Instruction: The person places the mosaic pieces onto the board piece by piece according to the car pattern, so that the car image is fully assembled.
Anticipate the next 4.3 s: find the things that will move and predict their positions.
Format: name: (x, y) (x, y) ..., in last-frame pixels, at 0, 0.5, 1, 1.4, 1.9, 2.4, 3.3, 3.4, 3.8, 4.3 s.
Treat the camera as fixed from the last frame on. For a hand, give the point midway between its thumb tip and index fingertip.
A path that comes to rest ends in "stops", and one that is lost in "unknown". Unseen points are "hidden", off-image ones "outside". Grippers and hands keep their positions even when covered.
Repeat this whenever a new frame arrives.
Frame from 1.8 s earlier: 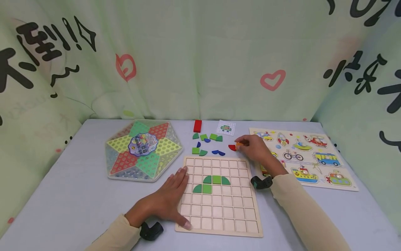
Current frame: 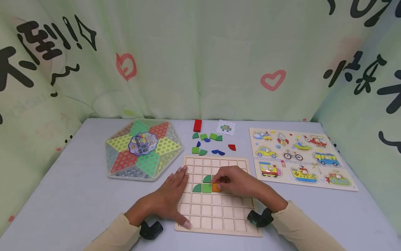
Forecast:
red quarter-circle tile: (232, 147) (232, 147) (232, 147) (232, 147) (232, 147) (231, 146) (232, 147) (232, 147) (231, 155) (227, 170)
right hand: (220, 183) (220, 185) (220, 185) (231, 156) (236, 144) (235, 146) (236, 146) (236, 147) (235, 154) (232, 167)

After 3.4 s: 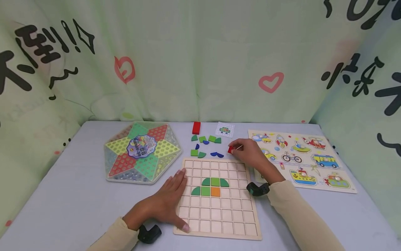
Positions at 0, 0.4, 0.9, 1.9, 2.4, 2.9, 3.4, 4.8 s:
red quarter-circle tile: (231, 149) (229, 158) (226, 172) (225, 192) stops
right hand: (235, 149) (234, 156) (231, 170) (228, 190) (226, 188) (224, 171) (216, 157) (208, 152)

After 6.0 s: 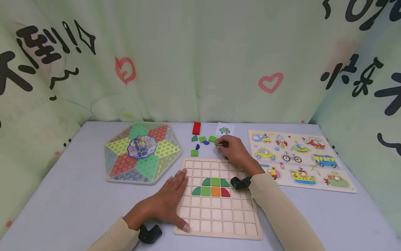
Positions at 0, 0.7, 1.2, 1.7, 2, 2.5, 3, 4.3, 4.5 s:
dark green quarter-circle tile: (219, 144) (230, 150) (232, 160) (235, 173) (235, 185) (234, 191) stops
right hand: (222, 146) (231, 150) (233, 161) (237, 172) (237, 184) (236, 190) (235, 181) (226, 139) (225, 137)

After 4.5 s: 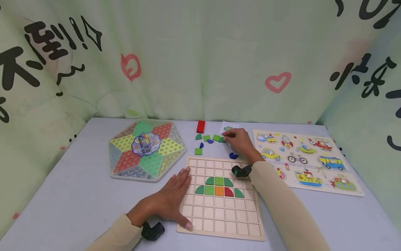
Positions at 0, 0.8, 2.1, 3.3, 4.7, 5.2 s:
dark green quarter-circle tile: (222, 140) (224, 140) (218, 156) (197, 199) stops
right hand: (229, 136) (229, 141) (220, 158) (201, 197) (215, 174) (223, 155)

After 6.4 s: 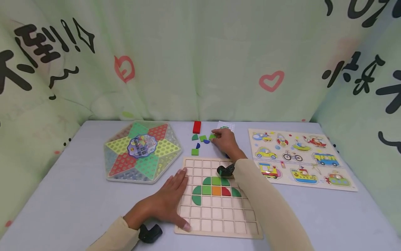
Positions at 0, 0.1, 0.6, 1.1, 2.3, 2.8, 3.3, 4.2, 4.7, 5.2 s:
light green square tile: (212, 137) (212, 137) (215, 139) (215, 142) (206, 183) (206, 199) stops
right hand: (217, 136) (217, 137) (219, 138) (219, 142) (209, 179) (209, 194) (209, 197) (208, 177) (206, 155) (201, 147)

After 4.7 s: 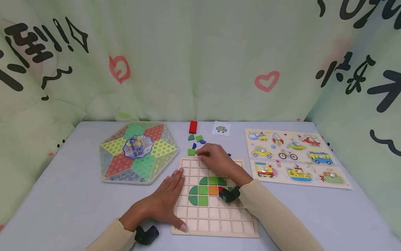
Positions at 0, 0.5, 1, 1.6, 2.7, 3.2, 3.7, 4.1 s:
light green square tile: (191, 152) (191, 152) (191, 151) (194, 149) (204, 153) (208, 166) (211, 181) (213, 197)
right hand: (203, 155) (197, 147) (195, 150) (198, 148) (208, 152) (212, 165) (213, 179) (217, 192)

